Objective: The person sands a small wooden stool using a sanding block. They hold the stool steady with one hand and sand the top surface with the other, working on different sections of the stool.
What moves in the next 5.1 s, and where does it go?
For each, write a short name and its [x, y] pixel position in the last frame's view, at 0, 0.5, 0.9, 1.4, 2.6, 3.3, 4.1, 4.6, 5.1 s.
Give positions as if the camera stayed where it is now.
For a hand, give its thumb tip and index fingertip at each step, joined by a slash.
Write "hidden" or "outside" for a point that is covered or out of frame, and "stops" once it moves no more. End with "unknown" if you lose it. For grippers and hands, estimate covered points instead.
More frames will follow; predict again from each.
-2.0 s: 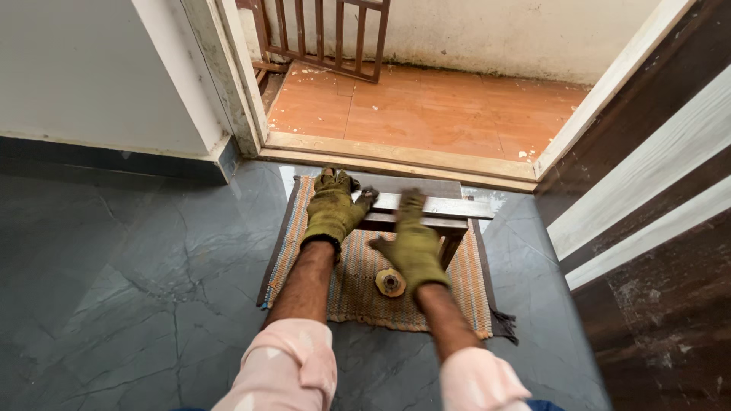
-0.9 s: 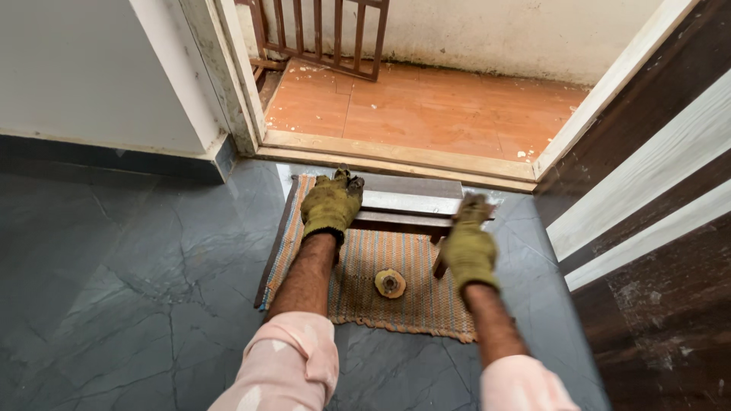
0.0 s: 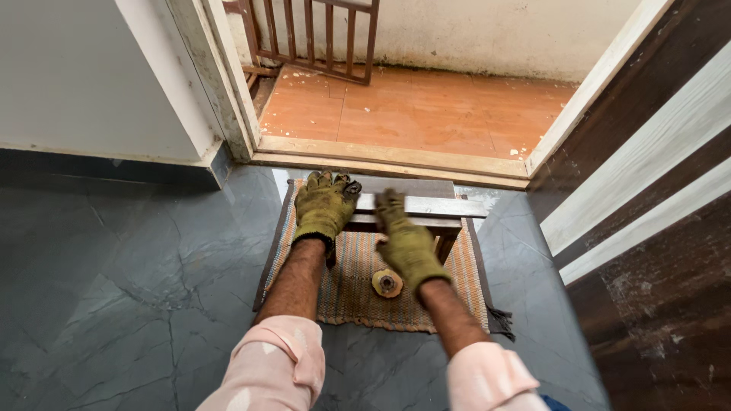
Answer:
flat silver metal bar: [400, 205] [400, 209] [397, 207] [402, 208] [393, 206] [390, 203] [392, 202] [387, 195] [395, 189]
reddish-brown sanding block: [389, 209] [386, 210] [453, 214] [472, 216] [414, 198] [428, 187] [441, 195] [439, 182] [441, 183]
left hand: [359, 190]/[344, 175] [364, 199]/[346, 175] [363, 193]/[344, 176] [366, 193]/[347, 177] [378, 213]/[351, 180] [379, 214]/[350, 178] [369, 208]/[348, 184] [362, 208]/[345, 186] [369, 198]/[346, 177]
right hand: [393, 249]/[388, 193] [382, 244]/[383, 197] [430, 240]/[446, 188] [449, 244]/[465, 197] [400, 200]/[404, 184] [416, 188]/[419, 168] [432, 214]/[431, 182] [429, 203]/[426, 171] [416, 202]/[429, 175]

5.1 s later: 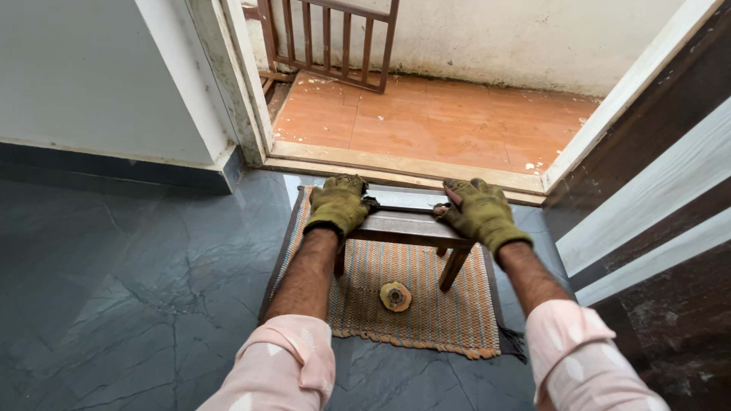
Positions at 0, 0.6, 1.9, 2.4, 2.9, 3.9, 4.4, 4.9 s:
reddish-brown sanding block: [457, 196] [442, 202] [453, 235] [466, 237] [425, 208] [447, 197] stops
right hand: [430, 215]/[445, 188] [413, 210]/[432, 183] [469, 245]/[449, 211] [473, 243]/[470, 214] [400, 226]/[420, 187] [432, 200]/[446, 182] [434, 185]/[446, 196] [431, 195]/[439, 191]

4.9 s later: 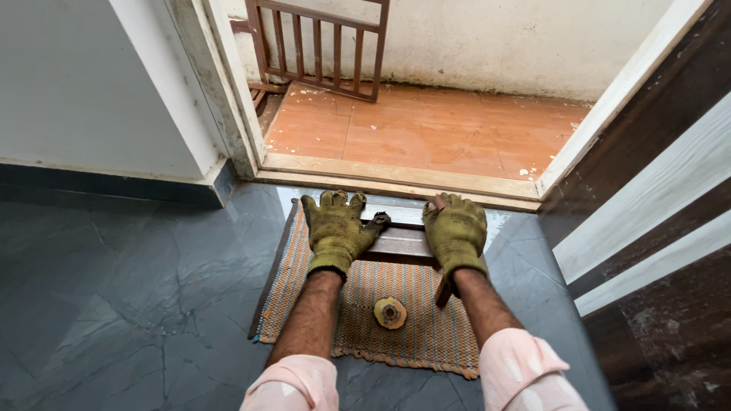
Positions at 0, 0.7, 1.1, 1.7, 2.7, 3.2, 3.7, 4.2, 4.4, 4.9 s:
reddish-brown sanding block: [442, 207] [416, 213] [427, 220] [453, 216] [438, 222] [448, 221] [447, 221] [495, 225] [506, 218] [463, 214]
left hand: [391, 222]/[360, 195] [392, 220]/[362, 195] [390, 218]/[364, 197] [384, 225]/[385, 201] stops
right hand: [427, 205]/[436, 201] [392, 228]/[412, 194] [406, 224]/[422, 198] [431, 221]/[438, 201] [420, 225]/[427, 207] [427, 224]/[426, 214] [436, 228]/[435, 216] [478, 232]/[483, 210] [488, 213]/[490, 204] [453, 227]/[452, 201]

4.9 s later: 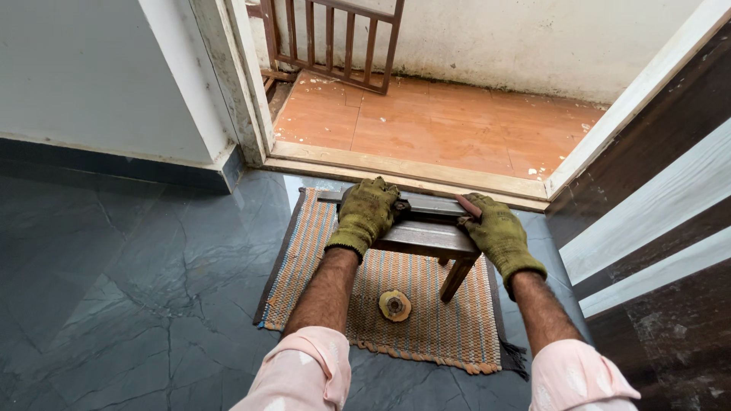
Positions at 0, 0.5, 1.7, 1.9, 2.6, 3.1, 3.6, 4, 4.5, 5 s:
reddish-brown sanding block: [471, 207] [476, 206] [520, 236] [464, 216] [475, 211] [474, 208] [479, 207] [518, 225] [486, 206] [483, 226]
right hand: [460, 219]/[460, 194] [462, 223]/[464, 193] [513, 248]/[509, 219] [468, 223]/[468, 209] [478, 221]/[460, 196] [482, 218]/[465, 192] [487, 216]/[467, 195] [516, 237]/[504, 208] [486, 210]/[477, 189] [483, 242]/[480, 223]

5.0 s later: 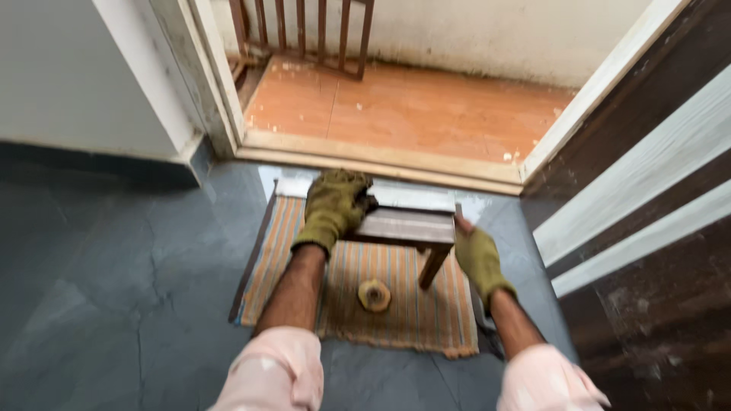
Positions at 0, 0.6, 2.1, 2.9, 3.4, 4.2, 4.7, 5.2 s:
flat silver metal bar: [368, 194] [368, 200] [391, 200] [389, 200] [402, 200] stops
reddish-brown sanding block: [460, 217] [397, 209] [427, 205] [394, 204] [336, 200] [313, 200] [324, 200] [321, 191]
left hand: [378, 205]/[370, 184] [378, 205]/[368, 187] [369, 208]/[349, 187] [359, 194]/[339, 178] [306, 177]/[313, 185] [284, 185]/[307, 191] [296, 183]/[307, 183] [299, 183]/[311, 182]
right hand: [460, 233]/[457, 214] [385, 218]/[400, 182] [407, 218]/[414, 185] [386, 217]/[396, 187] [332, 211]/[333, 184] [310, 216]/[301, 191] [320, 216]/[308, 187] [317, 205]/[308, 182]

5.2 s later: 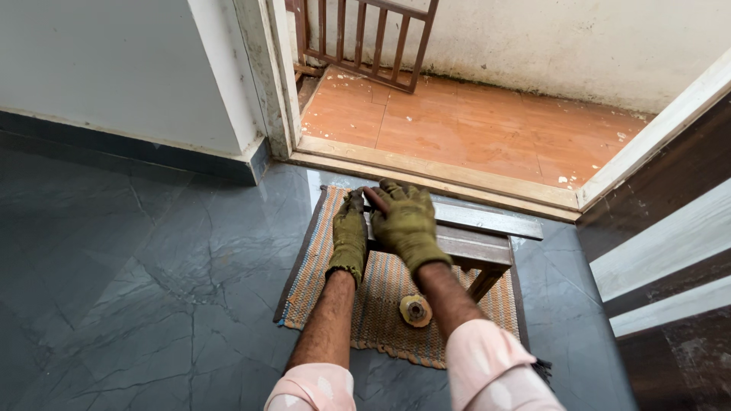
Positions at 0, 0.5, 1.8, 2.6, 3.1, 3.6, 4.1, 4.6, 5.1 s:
flat silver metal bar: [451, 216] [453, 216] [458, 219] [460, 222] [453, 215] [453, 219] [452, 214] [433, 210] [446, 213]
reddish-brown sanding block: [378, 201] [375, 200] [382, 200] [379, 200] [378, 205] [378, 214] [486, 220] [489, 214] [481, 212]
left hand: [355, 191]/[365, 191] [357, 194]/[360, 194] [361, 193]/[370, 198] [364, 195]/[368, 203] [355, 194]/[365, 201] [355, 195]/[364, 204] [382, 200]/[361, 203] [384, 196]/[356, 178] [442, 218]/[401, 186]
right hand: [374, 214]/[366, 191] [376, 211]/[367, 192] [377, 212]/[371, 190] [397, 213]/[373, 192] [379, 220]/[365, 199] [380, 218]/[370, 204] [468, 225]/[469, 205] [475, 222]/[486, 201] [467, 221]/[480, 197]

